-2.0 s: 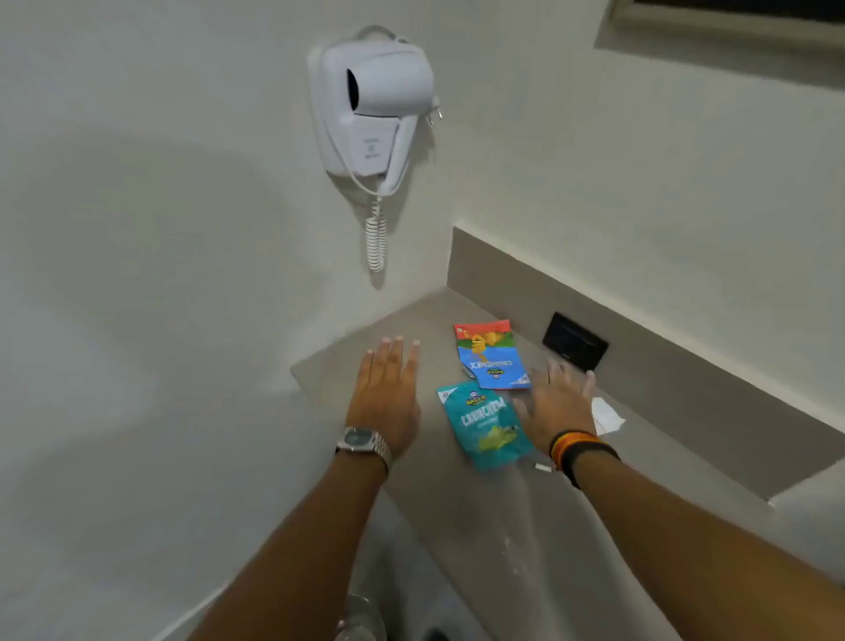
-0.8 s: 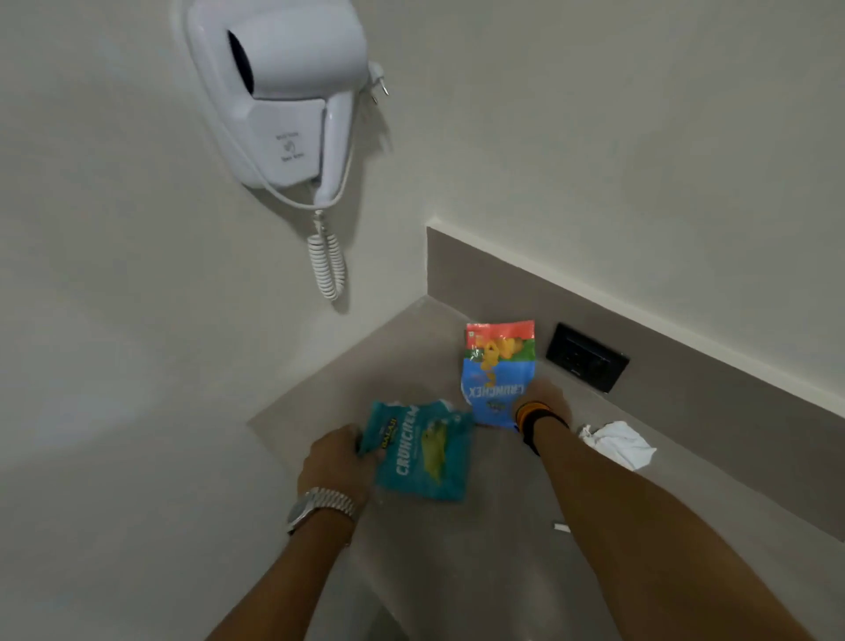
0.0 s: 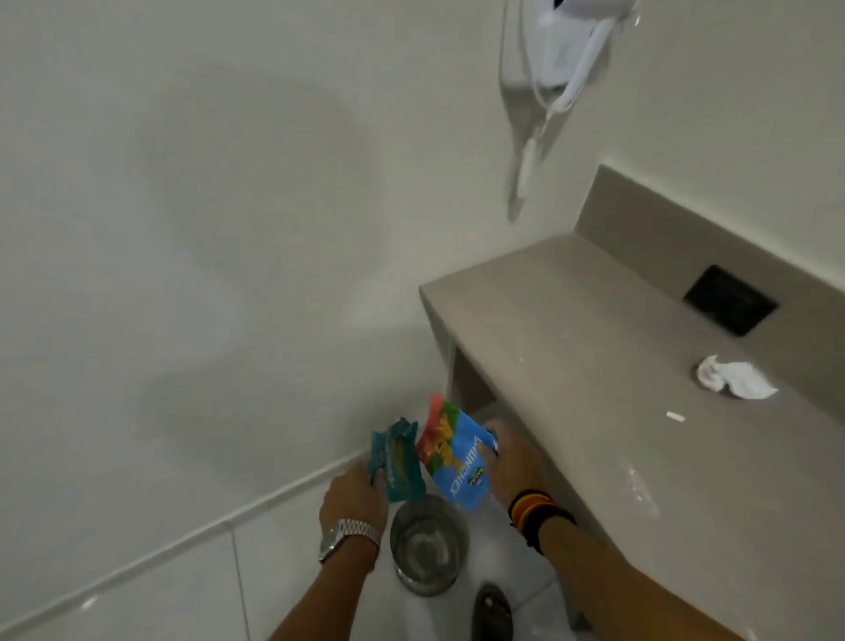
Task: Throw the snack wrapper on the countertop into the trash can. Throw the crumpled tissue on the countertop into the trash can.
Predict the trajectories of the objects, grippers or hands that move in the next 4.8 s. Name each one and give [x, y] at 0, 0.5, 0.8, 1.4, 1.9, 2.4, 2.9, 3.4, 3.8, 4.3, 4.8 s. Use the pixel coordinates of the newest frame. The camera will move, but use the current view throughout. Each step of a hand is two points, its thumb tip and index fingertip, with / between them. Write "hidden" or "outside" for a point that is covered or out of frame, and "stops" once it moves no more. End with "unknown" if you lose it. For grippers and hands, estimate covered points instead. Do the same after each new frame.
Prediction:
teal snack wrapper: [399, 461] [412, 535] [415, 554] stops
blue and red snack wrapper: [456, 452] [456, 534] [448, 548] [446, 536] stops
small crumpled white tissue: [710, 374] [710, 374] [710, 374] [710, 374] [710, 374] [710, 374] [708, 375] [663, 327] [520, 353] [393, 524] [418, 544]
larger crumpled white tissue: [747, 381] [747, 381] [747, 381] [747, 381] [747, 381] [735, 378] [715, 388] [693, 346] [538, 368] [439, 527] [450, 549]
left hand: [384, 464]/[383, 479] [403, 533]/[402, 548] [410, 549]/[396, 558] [386, 482]/[374, 439] [467, 366]/[460, 304] [660, 376]/[668, 349] [725, 380]/[706, 369] [661, 329]/[663, 328] [502, 357]/[504, 362] [381, 535]/[393, 525] [419, 551]/[417, 547]
right hand: [484, 445]/[483, 436] [467, 517]/[465, 508] [454, 527]/[455, 517] [414, 479]/[413, 427] [528, 387]/[553, 324] [750, 399]/[764, 375] [766, 389]/[759, 378] [742, 347]/[728, 334] [567, 379]/[549, 365] [446, 514]/[435, 512] [447, 538]/[441, 525]

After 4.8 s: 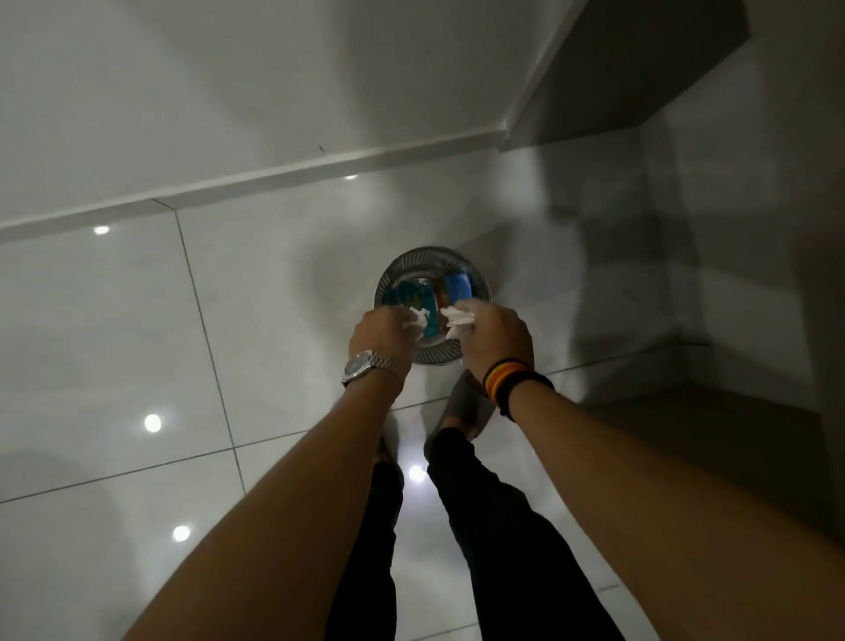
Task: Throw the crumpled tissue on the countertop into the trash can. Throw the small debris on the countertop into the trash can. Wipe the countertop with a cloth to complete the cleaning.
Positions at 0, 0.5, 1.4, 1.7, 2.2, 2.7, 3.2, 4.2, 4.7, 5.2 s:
larger crumpled white tissue: [458, 321] [429, 308] stops
small white stick of debris: outside outside outside outside outside outside [528, 333] hidden hidden hidden
left hand: [417, 328]/[415, 319] [351, 296]/[346, 202] unknown
right hand: [465, 325]/[460, 302] [447, 311]/[475, 230] unknown

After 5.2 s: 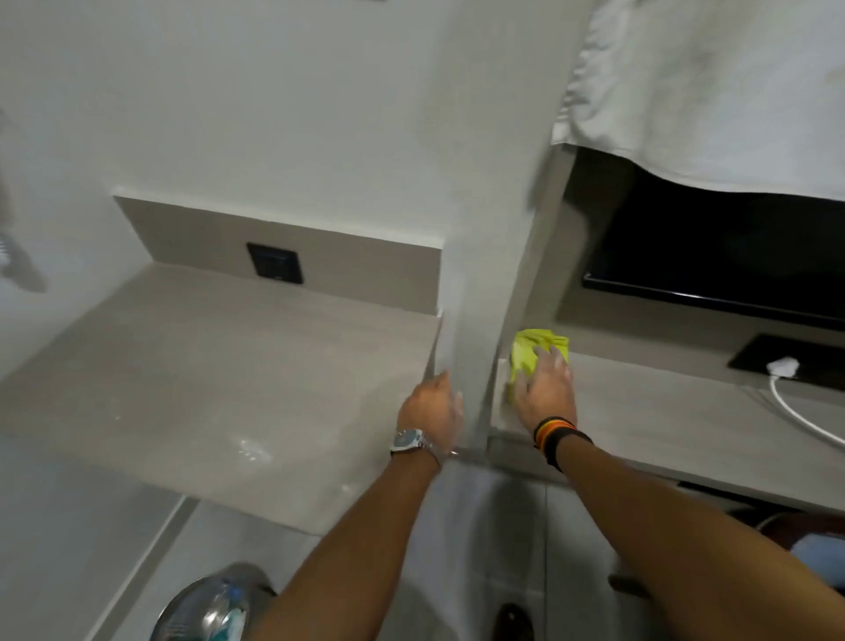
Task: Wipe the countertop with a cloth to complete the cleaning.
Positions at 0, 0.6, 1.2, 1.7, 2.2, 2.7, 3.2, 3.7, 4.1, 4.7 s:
yellow cloth: [536, 354] [538, 378] [376, 399] [376, 401] [376, 401] [376, 401] [376, 401] [376, 401] [376, 401] [373, 411]
round metal trash can: [211, 612] [211, 612] [211, 612] [211, 612] [211, 612] [211, 612] [202, 626] outside outside [222, 611]
left hand: [455, 395]/[447, 373] [531, 393]/[521, 396] [368, 417]/[339, 406] [193, 469]/[170, 424] outside/[72, 595] outside outside outside outside outside
right hand: [524, 375]/[538, 356] [535, 366]/[546, 374] [396, 382]/[393, 350] [235, 457]/[221, 399] [114, 608]/[101, 562] [222, 625]/[236, 592] [238, 587]/[241, 584] [104, 597]/[129, 592] [160, 445]/[169, 442] [345, 433]/[365, 398]

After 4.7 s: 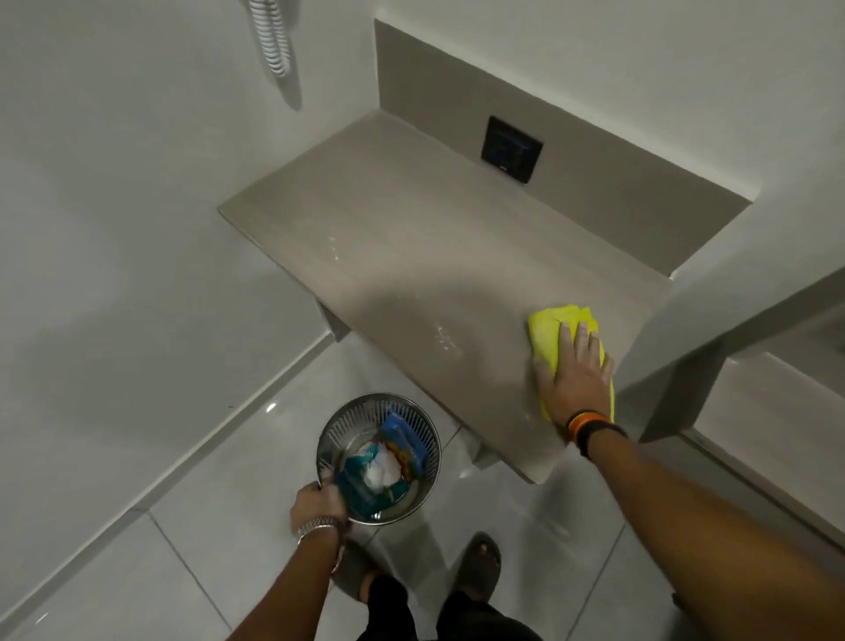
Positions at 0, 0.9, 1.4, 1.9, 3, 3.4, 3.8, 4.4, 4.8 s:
yellow cloth: [568, 354] [408, 290] [320, 226] [218, 291] [179, 303] [221, 422] [297, 488] [352, 459] [316, 449]
round metal trash can: [379, 457] [321, 374] [270, 336] [248, 322] [221, 372] [246, 431] [285, 497] [337, 456] [337, 454]
left hand: [331, 473]/[337, 498] [270, 381]/[283, 402] [216, 338]/[228, 354] [194, 328]/[214, 350] [180, 385]/[205, 398] [183, 466]/[210, 480] [236, 524]/[256, 540] [306, 475]/[315, 484] [276, 419]/[288, 437]
right hand: [540, 366]/[568, 339] [384, 293]/[408, 270] [302, 226]/[314, 205] [234, 295]/[220, 270] [208, 310]/[185, 292] [230, 426]/[217, 413] [299, 474]/[294, 447] [354, 460]/[351, 425] [304, 440]/[305, 424]

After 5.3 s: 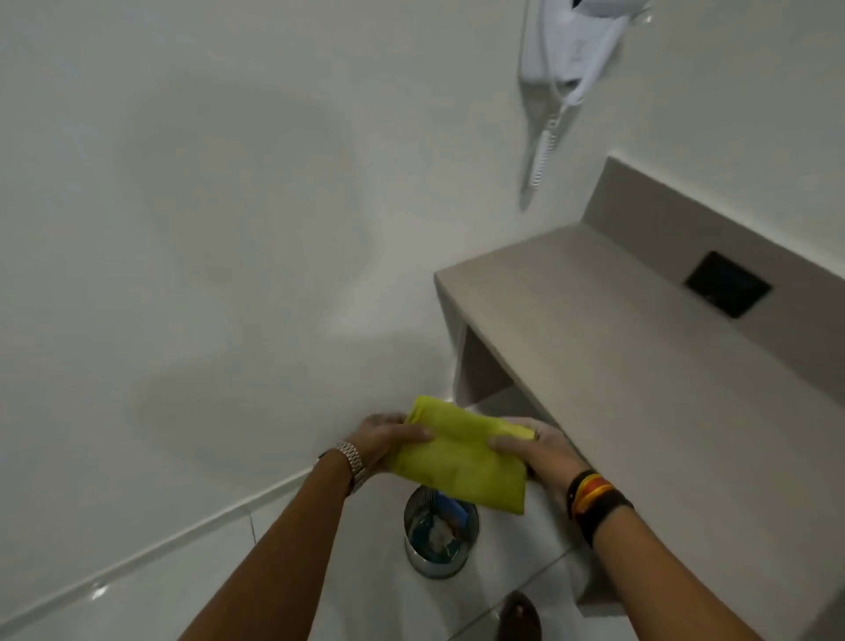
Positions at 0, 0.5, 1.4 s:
yellow cloth: [462, 453] [639, 499] outside
left hand: [431, 443]/[428, 432] [619, 488]/[600, 478] outside
right hand: [487, 446]/[495, 428] [717, 538]/[709, 513] outside

